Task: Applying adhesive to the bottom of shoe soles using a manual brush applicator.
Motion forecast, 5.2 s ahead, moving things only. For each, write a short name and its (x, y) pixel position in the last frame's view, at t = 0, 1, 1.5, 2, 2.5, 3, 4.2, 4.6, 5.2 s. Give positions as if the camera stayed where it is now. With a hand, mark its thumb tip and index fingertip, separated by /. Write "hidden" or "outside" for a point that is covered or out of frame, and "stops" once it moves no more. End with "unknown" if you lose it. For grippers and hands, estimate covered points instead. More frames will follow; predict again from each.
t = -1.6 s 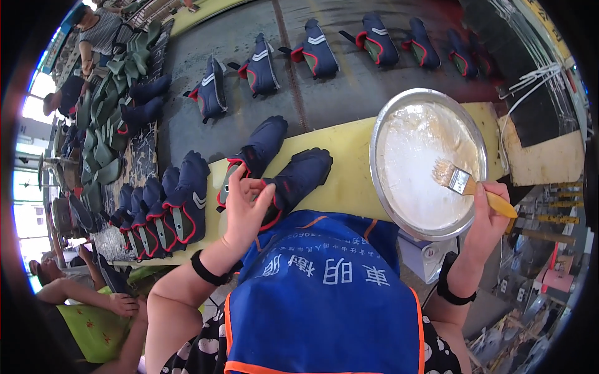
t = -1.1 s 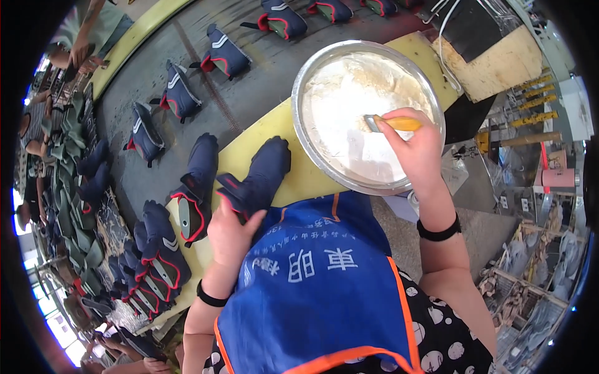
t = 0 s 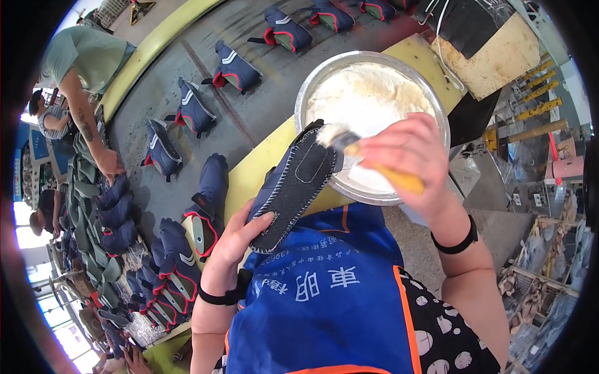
yellow-handled glue brush: (367, 156) (343, 180) (335, 132) (270, 173) (289, 129) (306, 142) (431, 127) (432, 129) (412, 128)
navy shoe with red trim: (292, 187) (280, 198) (276, 200) (259, 210) (260, 202) (257, 214) (131, 167) (138, 168) (146, 166)
left hand: (271, 215)/(275, 200) (267, 227)/(273, 206) (264, 228)/(267, 204) (249, 219)/(265, 206) (240, 218)/(258, 211) (250, 232)/(259, 212) (147, 162)/(146, 168) (161, 160)/(157, 174) (236, 224)/(206, 209)
right hand: (372, 163)/(370, 156) (335, 177)/(354, 185) (324, 133)/(345, 132) (260, 173)/(262, 164) (285, 145)/(285, 133) (302, 143)/(311, 139) (439, 119)/(443, 125) (439, 122)/(443, 128) (414, 122)/(420, 123)

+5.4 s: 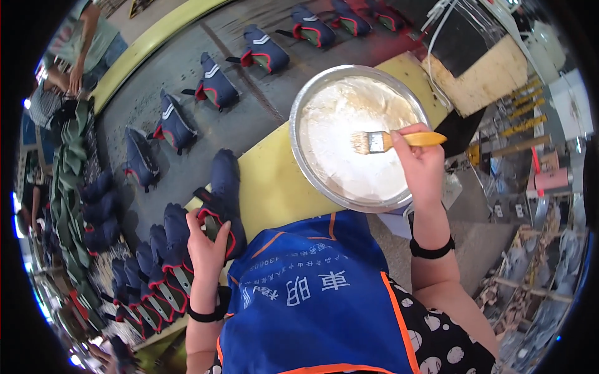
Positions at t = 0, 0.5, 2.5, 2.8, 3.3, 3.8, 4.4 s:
yellow-handled glue brush: (397, 140) (381, 142) (319, 142) (317, 203) (294, 126) (263, 127) (292, 128)
navy shoe with red trim: (223, 201) (248, 193) (266, 198) (268, 198) (257, 198) (249, 193) (252, 200)
left hand: (225, 224)/(200, 209) (246, 236)/(216, 200) (249, 233)/(242, 199) (255, 235)/(244, 201) (231, 220)/(237, 196) (212, 206)/(235, 209) (226, 225)/(233, 199)
right hand: (393, 135)/(397, 136) (373, 142)/(378, 138) (309, 143)/(326, 144) (306, 195)/(329, 200) (284, 130)/(299, 123) (257, 146)/(256, 135) (285, 134)/(299, 126)

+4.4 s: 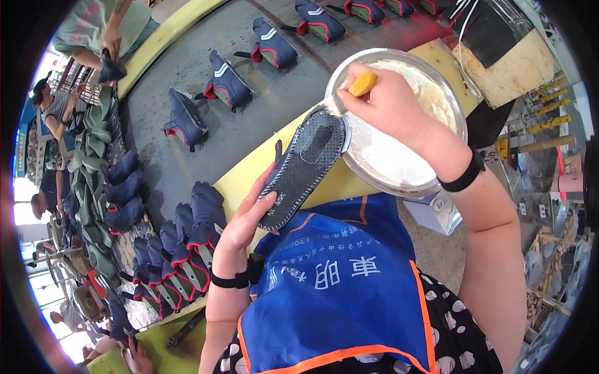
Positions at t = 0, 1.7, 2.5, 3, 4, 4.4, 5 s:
yellow-handled glue brush: (350, 93) (469, 114) (447, 110) (434, 116) (426, 123) (380, 118) (385, 103)
navy shoe with red trim: (301, 168) (164, 138) (180, 125) stops
navy shoe with red trim: (207, 222) (207, 222) (255, 198) (275, 180) (332, 169) (324, 173) (321, 173)
left hand: (272, 194)/(277, 170) (183, 143)/(161, 157) (257, 229)/(239, 210) (273, 208)/(234, 172) (312, 192)/(312, 165) (310, 195)/(311, 166) (300, 197)/(304, 166)
right hand: (344, 98)/(357, 93) (476, 105)/(473, 110) (456, 103)/(455, 101) (427, 116)/(431, 113) (427, 124)/(425, 111) (379, 125)/(378, 116) (374, 109)/(384, 105)

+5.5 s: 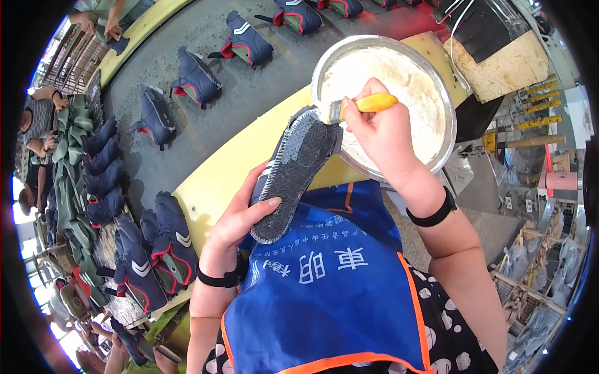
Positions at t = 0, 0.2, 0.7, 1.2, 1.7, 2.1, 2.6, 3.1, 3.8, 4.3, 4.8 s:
yellow-handled glue brush: (356, 107) (365, 141) (360, 109) (349, 168) (351, 135) (336, 107) (433, 90) (453, 94) (439, 85) (431, 88) (416, 112)
navy shoe with red trim: (295, 173) (296, 176) (297, 176) (295, 176) (291, 172) (288, 170) (223, 137) (139, 130) (153, 128) stops
navy shoe with red trim: (138, 265) (138, 265) (138, 265) (138, 265) (138, 265) (138, 265) (138, 265) (138, 265) (138, 265) (136, 254) (237, 180)
left hand: (278, 201)/(277, 164) (283, 206)/(276, 168) (281, 209)/(272, 168) (277, 206)/(273, 169) (269, 202)/(273, 165) (261, 195)/(270, 163) (190, 159)/(217, 147) (145, 128)/(129, 140) (200, 186)/(164, 159) (155, 280)/(117, 257) (244, 220)/(207, 169)
right hand: (345, 104)/(363, 110) (353, 135)/(371, 144) (352, 107)/(369, 114) (335, 164)/(354, 171) (338, 133)/(356, 134) (327, 108)/(344, 104) (444, 87)/(439, 78) (470, 96)/(457, 86) (454, 84)/(438, 78) (438, 84)/(427, 77) (408, 109)/(411, 106)

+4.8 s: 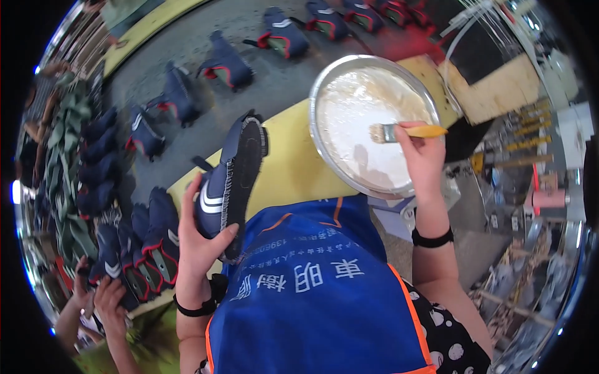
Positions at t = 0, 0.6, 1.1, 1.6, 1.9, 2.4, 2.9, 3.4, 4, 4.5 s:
yellow-handled glue brush: (405, 133) (418, 125) (431, 125) (357, 156) (336, 143) (333, 117) (351, 123) (336, 182) (320, 114) (311, 115)
navy shoe with red trim: (229, 187) (293, 181) (291, 181) (283, 183) (280, 183) (276, 182) (275, 186) (277, 192) (269, 189) (265, 185)
left hand: (233, 225)/(202, 174) (280, 200)/(279, 167) (276, 198)/(277, 163) (267, 196)/(271, 166) (261, 196)/(268, 168) (252, 190)/(268, 170) (255, 202)/(268, 175) (261, 212)/(265, 178) (244, 202)/(261, 183) (237, 193)/(259, 193)
right hand: (397, 130)/(401, 127) (410, 122)/(415, 117) (420, 121)/(425, 115) (357, 163)/(351, 150) (330, 150)/(327, 141) (326, 124)/(330, 117) (337, 127)/(349, 131) (319, 176)/(335, 186) (304, 122)/(309, 117) (304, 129)/(302, 120)

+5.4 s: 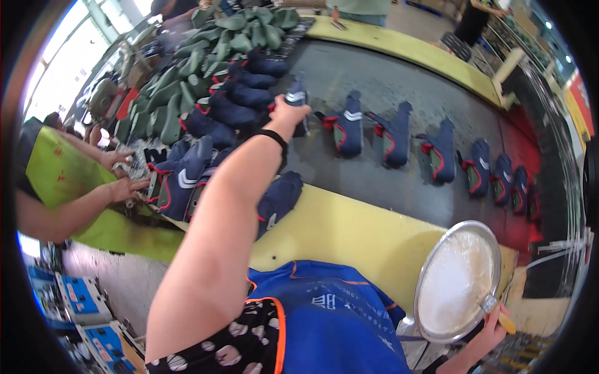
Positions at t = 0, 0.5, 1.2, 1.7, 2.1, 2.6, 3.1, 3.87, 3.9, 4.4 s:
yellow-handled glue brush: (496, 311) (501, 305) (495, 312) (487, 312) (479, 313) (482, 309) (489, 297) (482, 303) (479, 303) (459, 288)
navy shoe with red trim: (296, 103) (306, 121) stops
navy shoe with red trim: (246, 96) (246, 96) (243, 96) (304, 97) (363, 216) (373, 236) (331, 226) (361, 216) (367, 219) (419, 263)
navy shoe with red trim: (230, 113) (233, 114) (236, 116) (291, 130) (360, 248) (359, 269) stops
left hand: (307, 112)/(280, 96) (226, 89)/(214, 86) (231, 86)/(224, 87) (276, 80)/(271, 88) (347, 219)/(349, 218) (360, 253)/(359, 213) (317, 210)/(308, 207) (331, 229)/(332, 193) (337, 231)/(339, 194) (388, 255)/(401, 230)
right hand: (499, 308)/(498, 304) (501, 302)/(505, 295) (499, 309)/(500, 303) (491, 311)/(492, 306) (482, 313)/(485, 308) (483, 307)/(485, 305) (490, 294)/(492, 292) (483, 301)/(485, 297) (479, 299)/(481, 297) (455, 287)/(460, 286)

